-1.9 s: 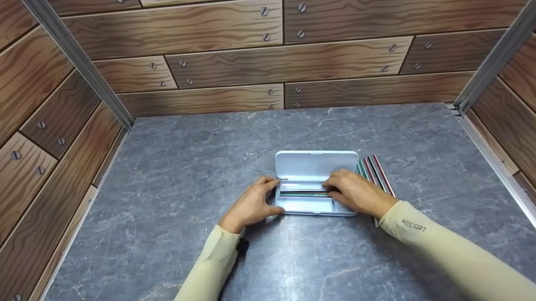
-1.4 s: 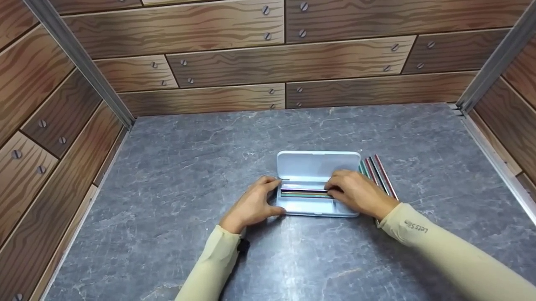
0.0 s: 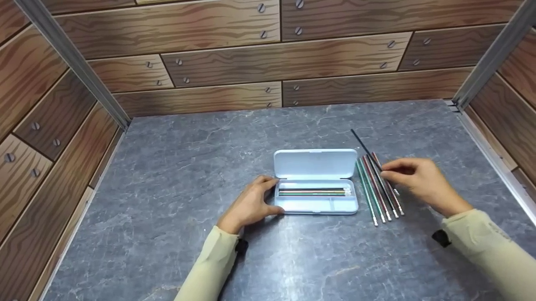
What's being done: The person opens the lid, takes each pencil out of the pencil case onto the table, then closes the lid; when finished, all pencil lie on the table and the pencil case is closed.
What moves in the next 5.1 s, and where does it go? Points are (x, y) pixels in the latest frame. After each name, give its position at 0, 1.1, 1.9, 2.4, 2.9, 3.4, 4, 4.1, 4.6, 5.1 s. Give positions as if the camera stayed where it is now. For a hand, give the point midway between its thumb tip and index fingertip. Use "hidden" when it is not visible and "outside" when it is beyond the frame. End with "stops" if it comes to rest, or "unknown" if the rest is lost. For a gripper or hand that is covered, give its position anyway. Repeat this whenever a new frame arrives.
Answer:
black pencil: (374, 161) (394, 181) (390, 179) stops
dark blue-black pencil: (312, 189) (312, 189) (312, 189) (312, 189) (304, 192) (304, 193) (314, 186) (317, 184) (340, 173) (384, 163)
right hand: (385, 175) (400, 193) (387, 180) (341, 188) (330, 195) (330, 196) (334, 193) (338, 192) (358, 183) (394, 173)

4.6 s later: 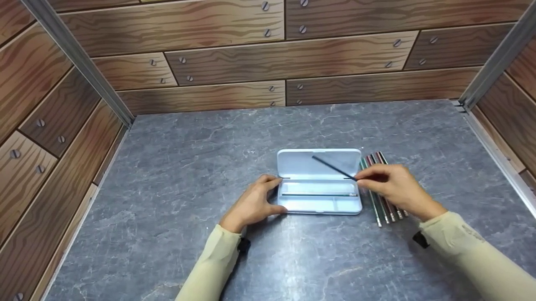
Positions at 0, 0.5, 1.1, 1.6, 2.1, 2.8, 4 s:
dark blue-black pencil: (343, 173) (388, 164) (409, 177) (406, 181) stops
right hand: (362, 184) (399, 174) (414, 183) (410, 190) (409, 190) (345, 192) (339, 198)

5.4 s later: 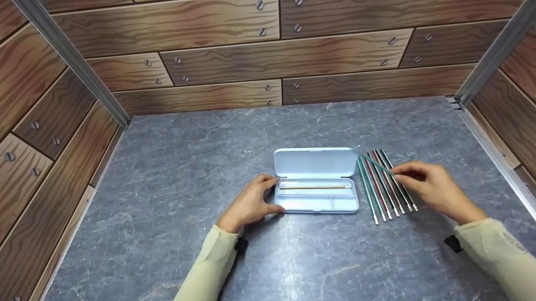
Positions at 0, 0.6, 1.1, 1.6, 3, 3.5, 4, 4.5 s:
teal pencil: (379, 166) (408, 165) (406, 175) (404, 177) (401, 171) stops
yellow pencil: (314, 187) (314, 187) (314, 187) (314, 187) (312, 188) (313, 187) (313, 182) (332, 171)
right hand: (395, 179) (418, 179) (415, 188) (413, 190) (336, 191) (337, 193) (340, 191) (357, 185)

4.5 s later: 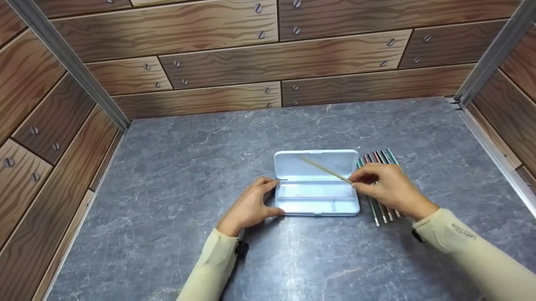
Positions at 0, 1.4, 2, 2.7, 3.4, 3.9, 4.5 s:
yellow pencil: (332, 173) (415, 176) (412, 178) (404, 166) stops
right hand: (357, 187) (424, 192) (422, 193) (389, 158) (360, 151) (359, 155) (362, 180)

